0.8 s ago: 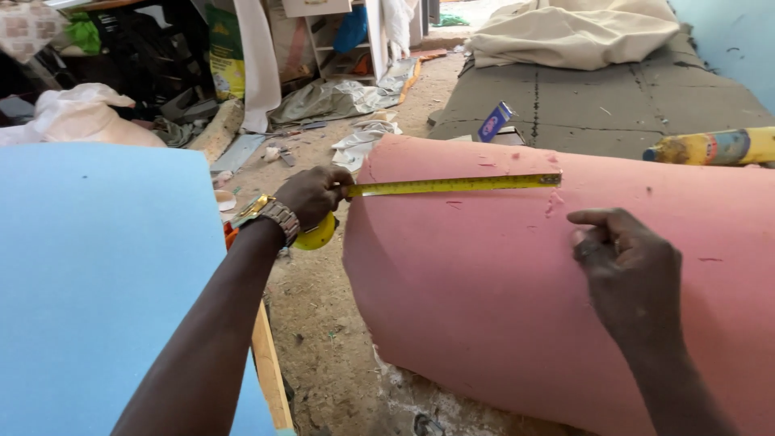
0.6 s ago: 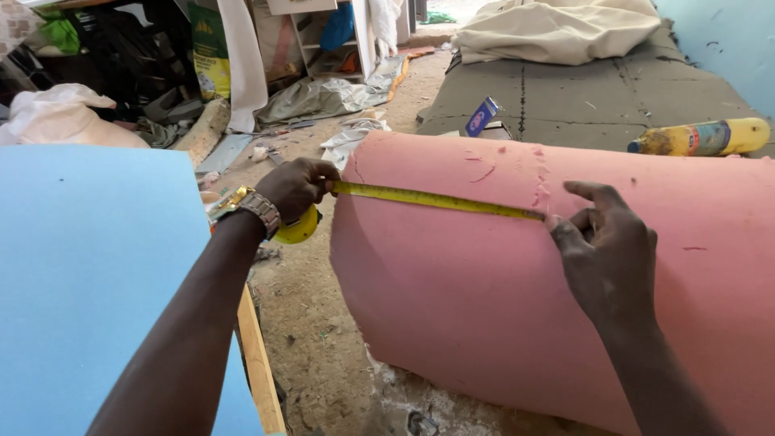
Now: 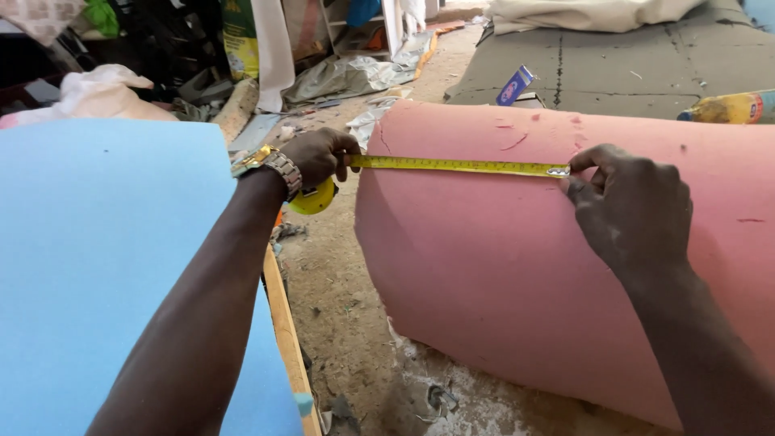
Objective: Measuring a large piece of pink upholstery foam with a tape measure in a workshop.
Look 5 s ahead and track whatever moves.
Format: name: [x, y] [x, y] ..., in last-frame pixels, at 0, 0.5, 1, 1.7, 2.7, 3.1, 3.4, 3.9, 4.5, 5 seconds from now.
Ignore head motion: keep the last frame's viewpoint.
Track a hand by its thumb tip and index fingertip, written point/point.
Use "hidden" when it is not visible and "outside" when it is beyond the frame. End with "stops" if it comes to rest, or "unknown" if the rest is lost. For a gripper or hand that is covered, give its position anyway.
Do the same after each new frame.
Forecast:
yellow tape measure: [311, 199] [329, 209] [330, 228] [329, 263] [363, 325] stops
small thin razor blade: hidden hidden hidden hidden [539, 362] [539, 371] [538, 377] [533, 369] [525, 346] [521, 344]
left hand: [334, 167]/[358, 171] [331, 179]/[362, 177] [336, 188]/[359, 182] [340, 218]/[353, 218] [367, 290]/[372, 290] stops
right hand: [571, 184]/[575, 168] [581, 195]/[581, 184] [573, 199]/[577, 184] [567, 231]/[567, 224] [525, 348]/[529, 358] [518, 345]/[522, 345] [524, 380]/[528, 357] [525, 373]/[541, 370] [527, 349]/[529, 352] [519, 349]/[519, 350]

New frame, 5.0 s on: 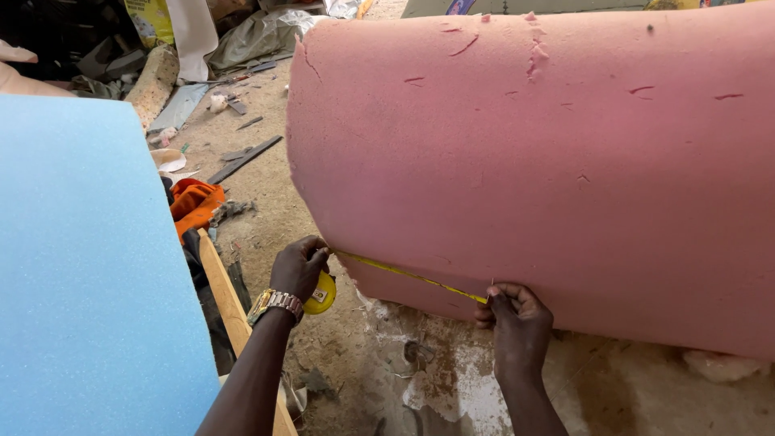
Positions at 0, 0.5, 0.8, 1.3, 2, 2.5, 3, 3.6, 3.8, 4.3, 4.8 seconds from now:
yellow tape measure: [318, 293] [318, 293] [318, 292] [317, 292] [295, 287] [277, 252] [278, 243] stops
small thin razor blade: [493, 285] [491, 284] [491, 281] [489, 287] [510, 275] [523, 234] [532, 223] [525, 222] [518, 217] [518, 200] [511, 225]
left hand: [327, 249]/[332, 252] [326, 249]/[333, 251] [326, 249]/[332, 250] [326, 249]/[332, 250] [316, 242]/[321, 248] [300, 203]/[304, 211] [294, 192]/[300, 202] stops
right hand: [492, 290]/[492, 290] [495, 291]/[492, 291] [494, 288]/[491, 288] [489, 297]/[488, 298] [512, 283]/[510, 287] [523, 241]/[525, 246] [529, 234]/[530, 237] [524, 233]/[520, 240] [519, 222]/[514, 234] [519, 206]/[514, 220] [511, 233]/[509, 242]

